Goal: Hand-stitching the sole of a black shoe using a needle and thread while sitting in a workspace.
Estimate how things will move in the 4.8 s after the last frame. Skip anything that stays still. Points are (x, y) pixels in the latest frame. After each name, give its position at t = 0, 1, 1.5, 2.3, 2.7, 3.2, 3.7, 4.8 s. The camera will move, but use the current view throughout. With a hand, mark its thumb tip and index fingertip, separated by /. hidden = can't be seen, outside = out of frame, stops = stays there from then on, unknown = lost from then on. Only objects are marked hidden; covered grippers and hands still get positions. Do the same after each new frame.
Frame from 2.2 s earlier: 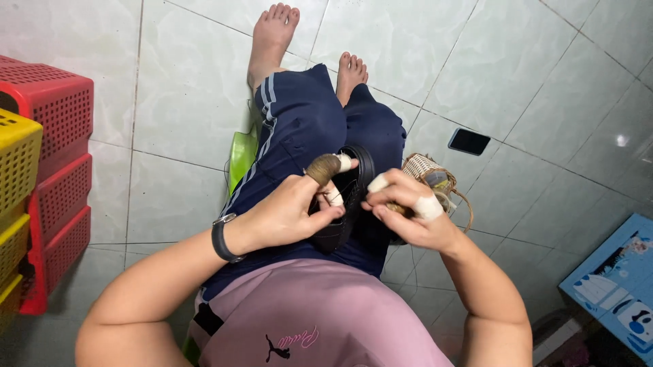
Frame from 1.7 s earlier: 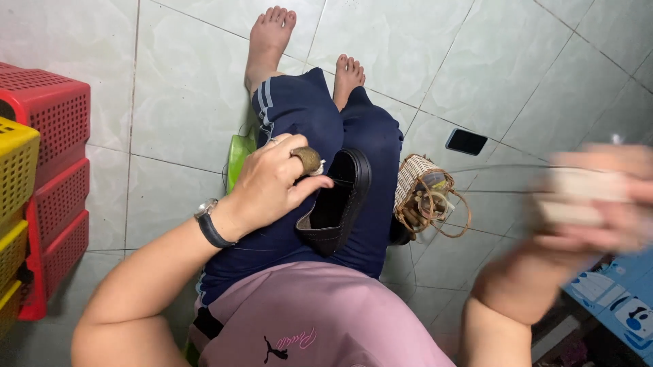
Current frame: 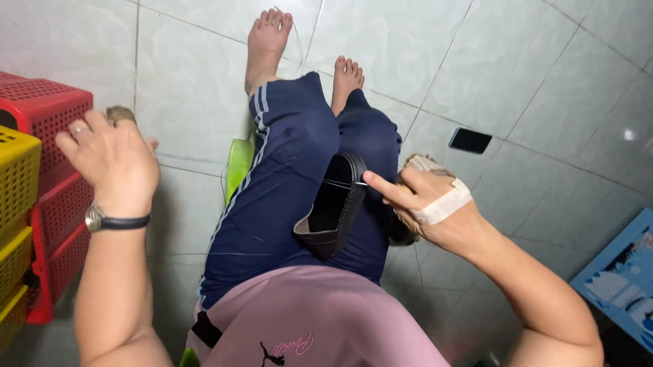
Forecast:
black shoe: (334, 205) (328, 209) (309, 222) (343, 217) (343, 217) (343, 217) (367, 186) (353, 185)
wooden-handled stitching awl: (396, 190) (378, 186) (405, 229) (385, 213) (384, 199) (386, 199) hidden (399, 220)
black thread: (230, 168) (238, 252) (302, 193) (282, 183) (276, 174) (282, 187) (279, 184) (270, 187)
left hand: (166, 137)/(137, 123) (354, 206)/(350, 151) (373, 227)/(396, 212) (132, 190)/(110, 177) (353, 202)/(341, 207) (362, 214)/(367, 207) (373, 213)/(368, 202) (359, 218)/(353, 202)
right hand: (396, 191)/(372, 173) (382, 192)/(363, 173) (388, 232)/(392, 215) (380, 212)/(382, 200) (379, 201)/(382, 187) (379, 202)/(382, 189) (426, 233)/(411, 207) (376, 213)/(387, 196)

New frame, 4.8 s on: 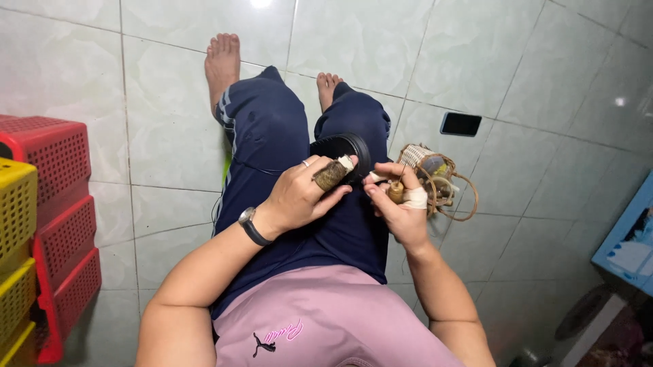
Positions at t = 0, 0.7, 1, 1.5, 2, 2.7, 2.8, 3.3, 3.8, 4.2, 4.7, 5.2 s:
wooden-handled stitching awl: (394, 190) (389, 199) (380, 199) (410, 214) (406, 202) (400, 184) (396, 180) (397, 178) (397, 176) (396, 174) (373, 170) (367, 168)
black thread: (260, 171) (259, 179) (268, 186) (344, 181) (335, 165) (181, 172) (183, 168) (310, 143) (271, 123) (264, 121) (247, 151) (170, 217)
left hand: (351, 187)/(343, 173) (341, 205)/(338, 196) (366, 219)/(361, 214) (327, 182)/(312, 173) (269, 138)/(284, 112) (342, 188)/(327, 172) (346, 187)/(326, 164) (301, 123)/(291, 116) (342, 183)/(338, 154) (357, 181)/(350, 131) (355, 186)/(349, 133) (352, 194)/(330, 194)
right hand: (370, 187)/(378, 169) (369, 197)/(362, 187) (355, 202)/(349, 196) (379, 223)/(382, 222) (627, 132)/(613, 125) (371, 177)/(365, 173) (367, 171)/(360, 170) (393, 198)/(388, 176) (400, 174)/(371, 162) (395, 178)/(371, 161) (373, 178)/(363, 161) (374, 174)/(363, 160)

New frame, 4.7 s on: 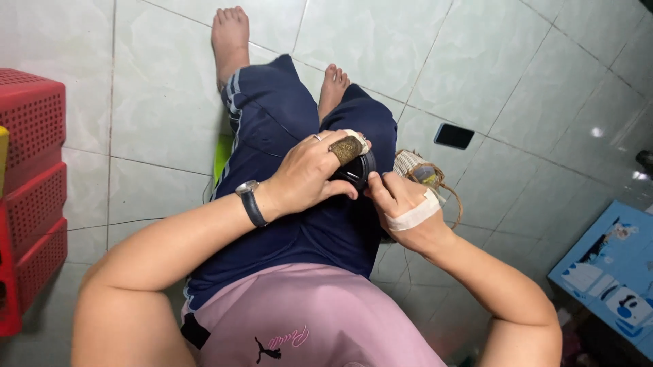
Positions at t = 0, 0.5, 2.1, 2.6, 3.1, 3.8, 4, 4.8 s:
wooden-handled stitching awl: (380, 185) (375, 183) (439, 215) hidden hidden (396, 197) (388, 193) (406, 192)
black thread: (255, 151) (169, 216) (349, 184) (355, 188) (331, 173) (179, 170) (183, 166) (312, 166)
left hand: (361, 201)/(363, 147) (362, 213)/(337, 208) (345, 198)/(327, 181) (286, 183)/(267, 173) (240, 119)/(230, 84) (355, 187)/(331, 183) (354, 185)/(332, 176) (280, 181)/(263, 181)
right hand: (378, 192)/(371, 175) (380, 190)/(373, 175) (400, 230)/(407, 230) unknown

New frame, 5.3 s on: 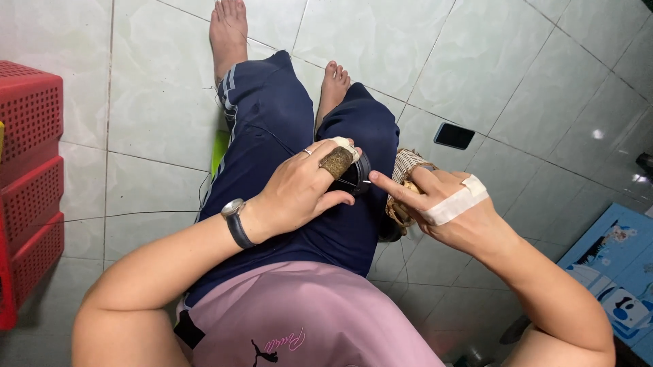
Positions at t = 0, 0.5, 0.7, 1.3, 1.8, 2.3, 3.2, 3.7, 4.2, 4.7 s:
black shoe: (349, 176) (347, 177) (349, 181) (334, 160) (343, 166) (338, 182) (349, 196) stops
wooden-handled stitching awl: (407, 188) (390, 185) (391, 188) (376, 184) (462, 216) (390, 210) (470, 221) (446, 223) hidden hidden
black thread: (173, 212) (173, 212) (173, 212) (149, 211) (397, 208) (280, 155) (338, 189) (336, 190) (339, 186) (183, 184)
left hand: (361, 202)/(354, 155) (361, 202)/(351, 158) (363, 206)/(350, 162) (346, 197)/(354, 183) (363, 202)/(365, 189) (337, 210)/(336, 185) (309, 180)/(289, 176) (300, 189)/(281, 189) (164, 132)/(169, 98) (341, 198)/(358, 217)
right hand: (405, 195)/(376, 176) (392, 195)/(366, 174) (392, 195)/(372, 173) (376, 195)/(369, 175) (473, 220)/(428, 190) (364, 215)/(360, 215) (482, 248)/(455, 202) (433, 219)/(432, 225) (628, 172)/(635, 169) (384, 193)/(373, 180)

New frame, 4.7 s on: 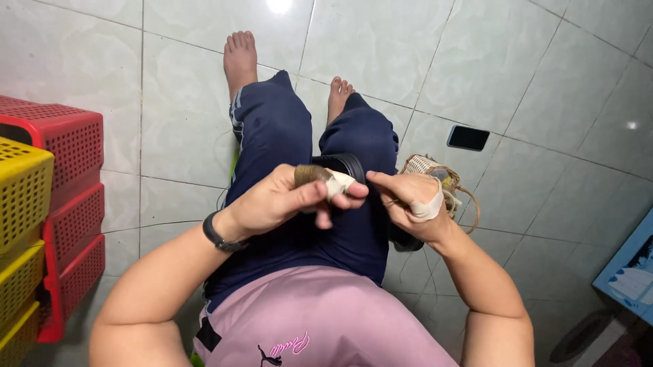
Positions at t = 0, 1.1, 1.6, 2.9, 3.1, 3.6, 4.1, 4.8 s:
black shoe: (339, 166) (351, 185) (314, 210) (346, 246) (345, 233) (341, 219) (339, 219) (343, 212)
wooden-handled stitching awl: hidden (406, 204) (402, 270) (391, 277) (391, 278) (378, 251) (381, 250) (383, 251)
black thread: (194, 185) (185, 197) (258, 238) (258, 238) (258, 238) (258, 238) (264, 243) (271, 240)
left hand: (329, 187)/(348, 205) (357, 226)/(354, 150) (356, 242)/(372, 237) (350, 286)/(345, 272) (357, 273)/(352, 257) (363, 263)/(358, 235) (353, 254)/(342, 252) (353, 252)/(355, 231)
right hand: (383, 189)/(371, 176) (378, 197)/(370, 194) (381, 264)/(374, 261) (385, 277)/(369, 265) (388, 280)/(369, 265) (375, 254)/(366, 240) (374, 254)/(370, 240) (375, 254)/(370, 244)

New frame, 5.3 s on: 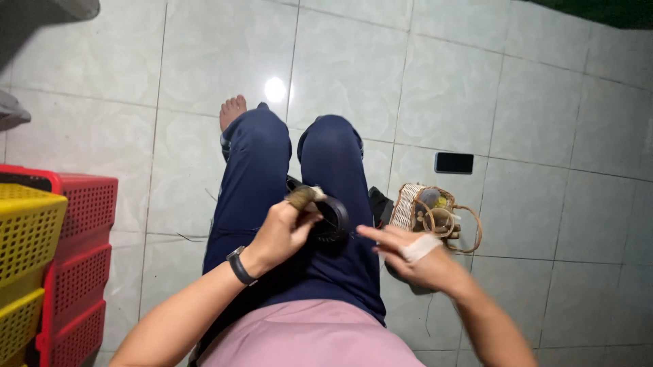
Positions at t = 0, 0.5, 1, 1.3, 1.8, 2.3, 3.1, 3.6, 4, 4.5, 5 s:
black shoe: (325, 212) (321, 211) (322, 214) (322, 214) (322, 213) (321, 218) (321, 213) (312, 208) stops
wooden-handled stitching awl: (365, 231) (373, 234) (369, 251) (369, 253) (371, 245) (371, 226) (371, 246) (379, 246) (344, 249) (377, 247) hidden
black thread: (219, 232) (234, 236) (231, 237) (230, 240) (228, 238) (231, 241) (235, 238) (239, 233) (247, 231) (323, 242) (305, 220)
left hand: (326, 213)/(325, 197) (323, 250)/(326, 218) (319, 232)/(323, 218) (317, 232)/(322, 218) (315, 230)/(321, 216) (321, 242)/(325, 220) (318, 242)/(320, 213) (317, 237)/(319, 211) (329, 264)/(333, 223) (310, 238)/(300, 234) (171, 168)/(162, 154)
right hand: (381, 249)/(359, 226) (349, 237)/(354, 227) (342, 246)/(353, 229) (342, 248)/(356, 225) (353, 236)/(350, 229) (364, 223)/(360, 216) (349, 244)/(349, 237) (358, 243)/(358, 241) (335, 247)/(329, 242) (358, 272)/(366, 266) (549, 202)/(557, 210)

